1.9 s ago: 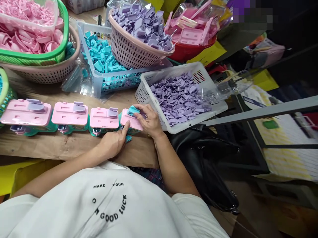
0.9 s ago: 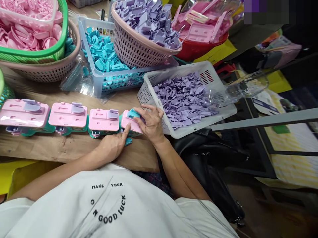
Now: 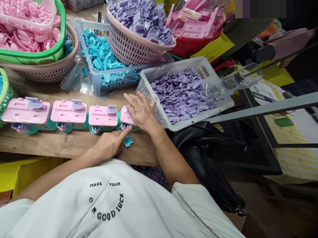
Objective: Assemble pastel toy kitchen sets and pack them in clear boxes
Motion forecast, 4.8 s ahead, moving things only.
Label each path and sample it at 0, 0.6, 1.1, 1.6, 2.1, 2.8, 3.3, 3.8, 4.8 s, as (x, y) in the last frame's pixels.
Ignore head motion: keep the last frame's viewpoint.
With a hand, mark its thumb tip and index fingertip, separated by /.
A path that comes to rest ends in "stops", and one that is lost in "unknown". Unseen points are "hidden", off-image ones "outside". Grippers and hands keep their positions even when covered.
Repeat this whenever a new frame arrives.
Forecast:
teal plastic toy rack: (128, 141) (114, 141) (97, 109) (99, 110) stops
teal plastic toy rack: hidden hidden hidden hidden (71, 134) (56, 135) (66, 111) (67, 109) (66, 111)
teal plastic toy rack: hidden (97, 153) (87, 148) (78, 143) (68, 138) (43, 152) hidden hidden outside
left hand: (122, 140)/(130, 127) (113, 141)/(111, 146) (86, 129)/(88, 124) (92, 128)/(96, 113) (60, 118)/(74, 124) (43, 138)/(57, 130) (56, 105)/(57, 101) (62, 111)/(61, 107) outside
right hand: (127, 106)/(124, 95) (118, 145)/(112, 135) (97, 109)/(96, 105) (99, 113)/(97, 109) (76, 150)/(67, 130) (56, 137)/(54, 137) (56, 107)/(72, 111) (63, 108)/(73, 111) (2, 133)/(9, 132)

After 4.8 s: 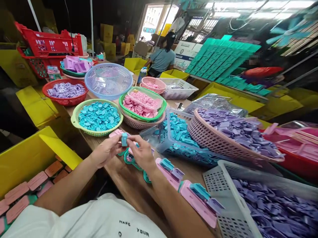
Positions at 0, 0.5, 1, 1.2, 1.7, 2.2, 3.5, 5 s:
teal plastic toy rack: (124, 139) (118, 125) (119, 133) (119, 132) (123, 127) stops
left hand: (120, 134)/(128, 135) (119, 128)/(118, 126) (119, 130)/(122, 131) (120, 131)/(122, 132) (124, 122)/(126, 120) (138, 108)/(135, 104) (131, 93)/(134, 92) (126, 85)/(125, 85)
right hand: (126, 141)/(123, 141) (121, 128)/(118, 120) (122, 132)/(123, 131) (123, 132)/(123, 131) (130, 118)/(128, 119) (137, 114)/(136, 115) (133, 99)/(130, 97) (150, 91)/(147, 87)

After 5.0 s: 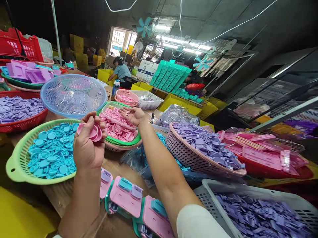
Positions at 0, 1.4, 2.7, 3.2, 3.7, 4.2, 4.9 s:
round pink toy sink: (94, 133) (100, 133) hidden hidden outside outside outside
left hand: (95, 115)/(93, 115) (102, 116)/(98, 116) unknown
right hand: (127, 111)/(123, 107) (135, 109)/(129, 104) (154, 111)/(156, 116) outside outside outside outside

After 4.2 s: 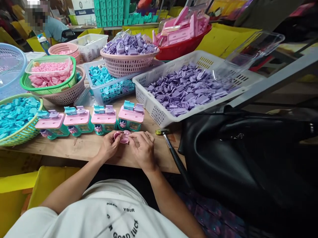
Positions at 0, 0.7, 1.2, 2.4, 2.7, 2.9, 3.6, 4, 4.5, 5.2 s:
round pink toy sink: (118, 136) (117, 136) (118, 137) (120, 115) (121, 113) (120, 112) (122, 112) stops
round pink toy sink: hidden hidden hidden hidden hidden hidden hidden hidden (120, 134) (125, 139)
left hand: (123, 135)/(124, 136) (121, 135)/(127, 139) (121, 137)/(126, 138) (120, 133)/(125, 118) (121, 133)/(126, 119) (122, 133)/(127, 123) (128, 134)/(132, 126) (123, 134)/(131, 126) (117, 133)/(121, 126) (125, 133)/(127, 135)
right hand: (129, 137)/(128, 139) (122, 136)/(122, 138) (123, 137)/(123, 140) (124, 117)/(122, 114) (126, 118)/(123, 116) (123, 116)/(122, 117) (128, 117)/(123, 114) (125, 117)/(123, 115) (130, 124)/(130, 117) (143, 132)/(141, 132)

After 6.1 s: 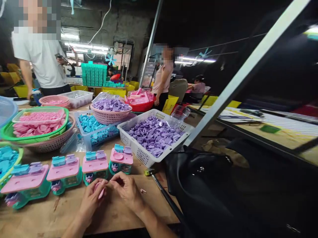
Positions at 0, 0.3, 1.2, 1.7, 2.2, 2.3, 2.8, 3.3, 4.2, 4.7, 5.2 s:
round pink toy sink: (100, 191) (102, 189) (106, 185) (104, 195) (105, 194) (104, 195) (105, 197) (90, 172) (91, 165) (91, 162) (92, 166)
round pink toy sink: hidden hidden hidden hidden hidden hidden hidden hidden hidden (120, 181) (112, 190)
left hand: (109, 181)/(108, 188) (110, 182)/(109, 189) (105, 172)/(113, 179) (111, 193)/(107, 191) (105, 191)/(107, 197) (104, 193)/(106, 199) (104, 195)/(105, 199) (84, 170)/(89, 173) (86, 178)/(90, 161) (88, 178)/(93, 164) (119, 189)/(119, 192)
right hand: (112, 182)/(113, 185) (108, 182)/(111, 185) (118, 180)/(117, 183) (105, 191)/(105, 194) (107, 191)/(106, 193) (107, 192)/(106, 195) (106, 191)/(104, 196) (95, 173)/(94, 172) (93, 169)/(90, 166) (143, 194)/(140, 189) (139, 192)/(136, 190)

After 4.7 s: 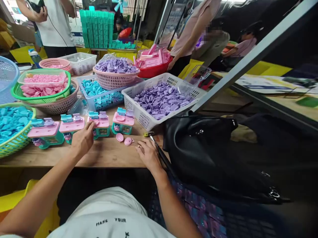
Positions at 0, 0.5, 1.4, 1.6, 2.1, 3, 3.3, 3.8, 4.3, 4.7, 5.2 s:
round pink toy sink: (120, 138) (112, 143) (96, 156) (92, 154) (94, 151) (100, 142) (99, 143) (99, 143) (97, 140) (98, 144) (98, 145)
left hand: (91, 133)/(95, 123) (118, 143)/(118, 145) (96, 147)/(97, 152) (93, 147)/(95, 149) (97, 147)/(99, 150) (98, 137)/(99, 139) (96, 138)/(96, 141) (97, 140)/(98, 142) (97, 140)/(97, 141) (94, 143)/(96, 144) (95, 144)/(97, 145)
right hand: (138, 147)/(137, 143) (135, 145)/(133, 144) (98, 152)/(92, 151) (94, 150)/(92, 151) (91, 146)/(91, 146) (101, 137)/(101, 137) (98, 139)/(97, 139) (99, 139)/(99, 139) (99, 137)/(97, 138) (97, 142)/(97, 144) (98, 143)/(98, 144)

